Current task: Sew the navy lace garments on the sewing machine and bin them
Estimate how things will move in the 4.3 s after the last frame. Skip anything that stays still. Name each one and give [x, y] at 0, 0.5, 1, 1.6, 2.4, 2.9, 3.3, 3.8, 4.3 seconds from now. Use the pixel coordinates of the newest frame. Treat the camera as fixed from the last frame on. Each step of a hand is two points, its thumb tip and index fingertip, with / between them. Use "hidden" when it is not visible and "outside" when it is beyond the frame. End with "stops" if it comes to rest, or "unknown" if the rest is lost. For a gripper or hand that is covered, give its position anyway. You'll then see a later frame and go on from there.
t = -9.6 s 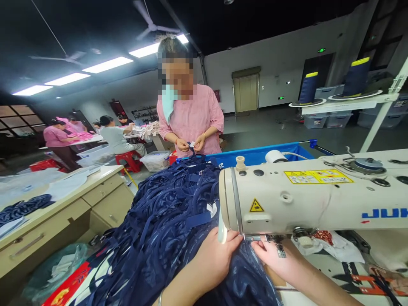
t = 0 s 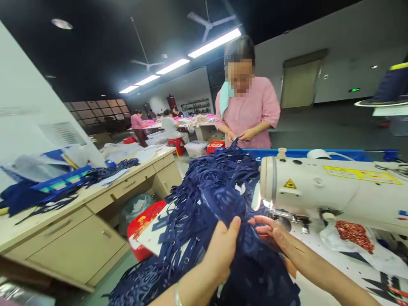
navy lace garment: [244, 238] [256, 232] [256, 230] [251, 230] [260, 235] [263, 237] [264, 246] [269, 242] [276, 247]
left hand: [240, 215]/[239, 211] [245, 194]/[245, 189] [262, 190]/[261, 179] [245, 189]/[250, 179] unknown
right hand: [270, 229]/[255, 221] [271, 234]/[256, 221] [281, 236]/[266, 221] [268, 234]/[257, 226] [280, 230]/[268, 223] [286, 235]/[271, 224] [280, 232]/[269, 228] [286, 223]/[276, 224] unknown

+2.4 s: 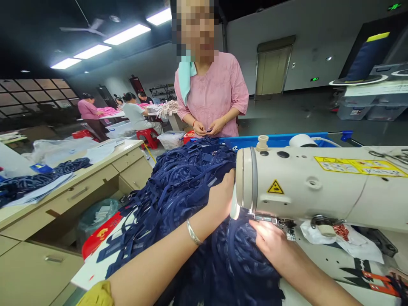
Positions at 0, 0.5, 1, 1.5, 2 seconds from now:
navy lace garment: [240, 242] [244, 246] [245, 257] [250, 250] [258, 257]
right hand: [261, 232]/[249, 223] [267, 236]/[251, 224] [262, 234]/[250, 230] [267, 221]/[257, 222] unknown

